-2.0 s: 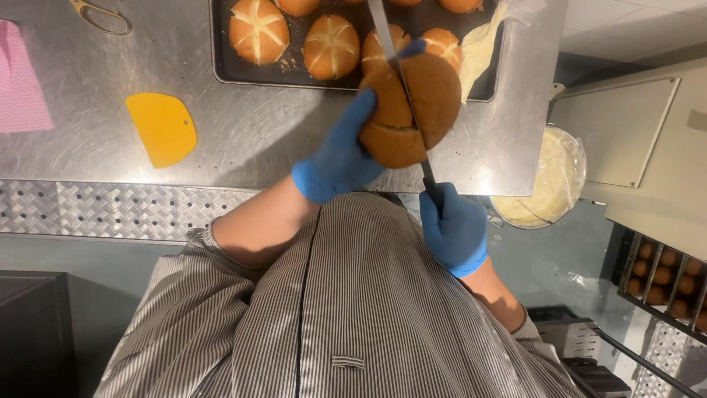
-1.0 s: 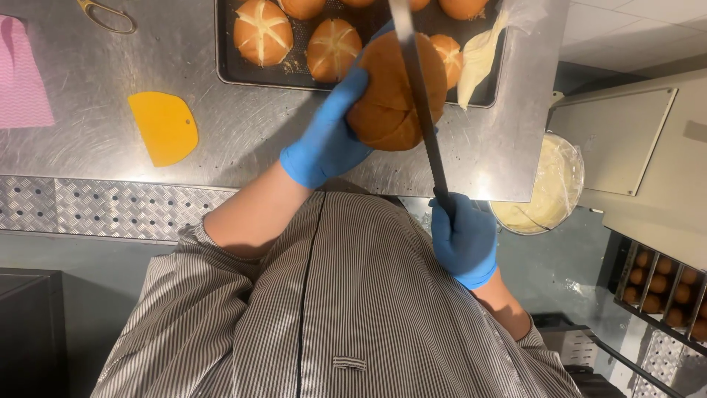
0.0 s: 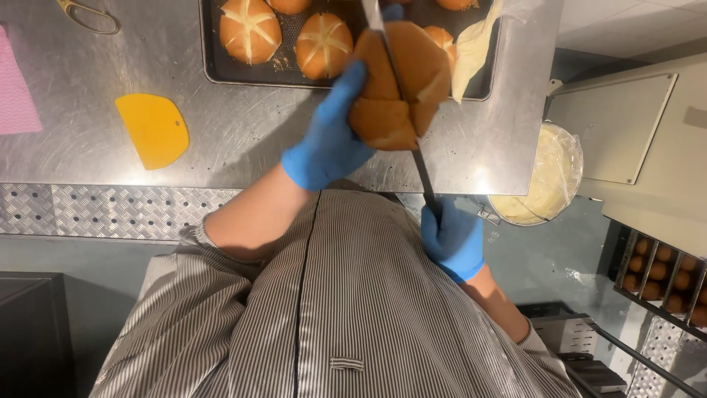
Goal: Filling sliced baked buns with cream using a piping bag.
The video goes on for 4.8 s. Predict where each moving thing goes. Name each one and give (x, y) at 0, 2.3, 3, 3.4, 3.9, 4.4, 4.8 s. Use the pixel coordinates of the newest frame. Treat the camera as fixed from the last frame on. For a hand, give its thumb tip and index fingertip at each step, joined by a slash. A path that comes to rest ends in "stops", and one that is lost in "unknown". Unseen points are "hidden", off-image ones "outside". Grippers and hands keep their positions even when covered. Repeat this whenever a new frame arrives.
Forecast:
long bread knife with black handle: (407, 115) (509, 70) stops
piping bag of cream: (475, 46) (500, 45) (432, 90) (419, 90) (420, 92) stops
round scored bun: (400, 85) (359, 119) (369, 111) (369, 110) (373, 113) stops
left hand: (366, 75)/(406, 57) (352, 155)/(349, 126) (362, 159)/(360, 123) (362, 158)/(351, 129) (351, 123)/(368, 96) (349, 152)/(359, 125) (347, 126)/(360, 104)
right hand: (429, 205)/(432, 201) (537, 10)/(517, 20) (449, 77)/(433, 97) (429, 75)/(419, 101) (423, 79)/(414, 96) (430, 77)/(420, 103) (430, 77)/(420, 100)

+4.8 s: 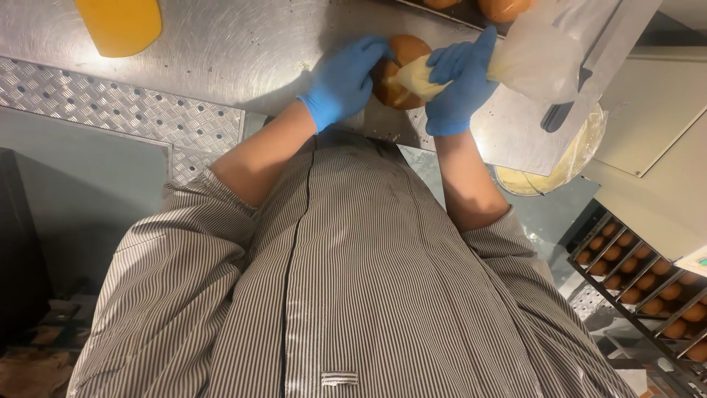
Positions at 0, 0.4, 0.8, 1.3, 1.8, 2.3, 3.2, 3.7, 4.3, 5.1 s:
piping bag of cream: (477, 66) (477, 68) (476, 69) (479, 69) (480, 72) (479, 73) (531, 94) (522, 119) (552, 119) (573, 174)
round scored bun: (402, 72) (408, 72) (407, 74) (412, 76) (411, 78) (418, 78) (423, 81) (437, 93) (459, 94) outside
left hand: (363, 78)/(386, 53) (363, 107)/(377, 81) (369, 74)/(399, 52) (361, 103)/(375, 76) (365, 88)/(391, 71) (377, 76)/(405, 44) (385, 118)/(393, 84) (388, 120)/(398, 90) (407, 112)/(409, 81) (507, 33)/outside
right hand: (487, 37)/(464, 66) (489, 38)/(465, 66) (487, 42)/(466, 60) (490, 40)/(468, 61) (491, 46)/(469, 68) (492, 43)/(469, 79) (570, 62)/(539, 94) (549, 99)/(510, 123) (601, 100)/(569, 128) (602, 171)/(575, 164)

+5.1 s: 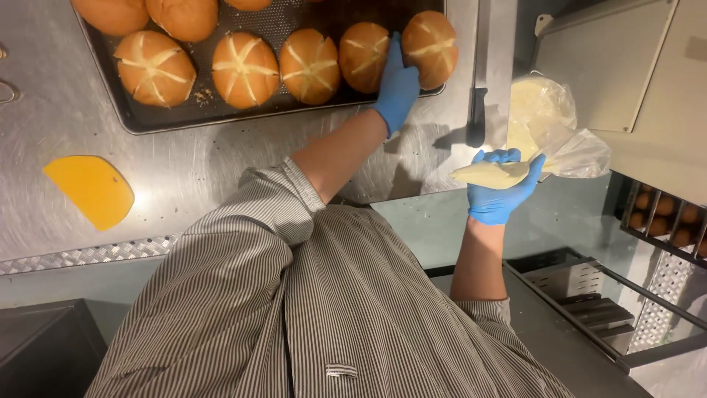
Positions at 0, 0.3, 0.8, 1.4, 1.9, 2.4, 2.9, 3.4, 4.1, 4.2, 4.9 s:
piping bag of cream: (519, 170) (506, 153) (509, 144) (498, 164) (471, 167) (425, 143) (418, 147) (414, 150) stops
round scored bun: (429, 49) (405, 70) (405, 70) (405, 70) hidden hidden hidden hidden hidden hidden hidden
round scored bun: (112, 11) (112, 11) (179, 33) (249, 56) (356, 154) (369, 152) (375, 155) (373, 157) (375, 160) stops
left hand: (414, 72)/(402, 33) (409, 108)/(401, 81) unknown
right hand: (544, 159)/(517, 161) (527, 140)/(503, 144) (529, 122)/(507, 128) (521, 147)/(500, 150) (485, 158)/(475, 147) (427, 138)/(425, 136) (424, 127)/(411, 148) (415, 126)/(407, 151) (413, 124)/(405, 141) stops

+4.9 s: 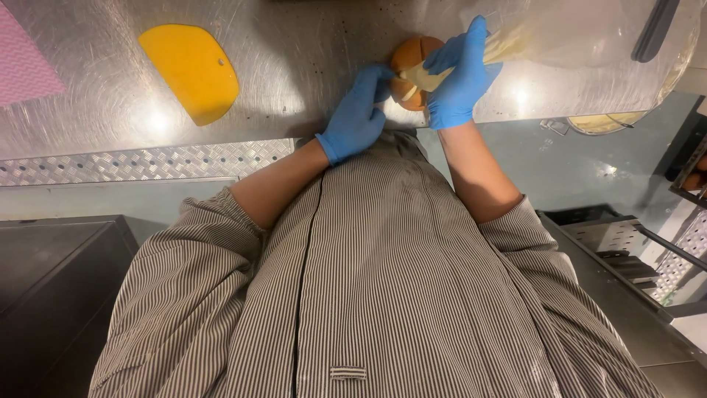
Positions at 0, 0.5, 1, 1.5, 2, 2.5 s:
piping bag of cream: (466, 59) (474, 61) (475, 68) (483, 75) (486, 80) (484, 81)
round scored bun: (420, 73) (420, 72) (429, 81) stops
left hand: (375, 107)/(388, 73) (384, 78)/(404, 56) (390, 105)/(404, 77) (391, 93)/(410, 81) (407, 82)/(426, 62) (386, 106)/(408, 78)
right hand: (476, 24)/(459, 53) (479, 27)/(464, 53) (479, 36)/(464, 59) (487, 46)/(470, 67) (488, 51)/(469, 72) (489, 51)/(466, 76)

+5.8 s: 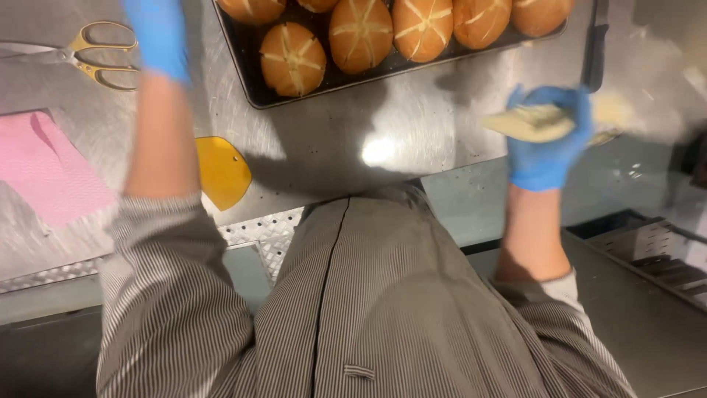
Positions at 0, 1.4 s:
piping bag of cream: (558, 119) outside
left hand: outside (358, 135)/(366, 114)
right hand: (565, 93)/(553, 99) outside

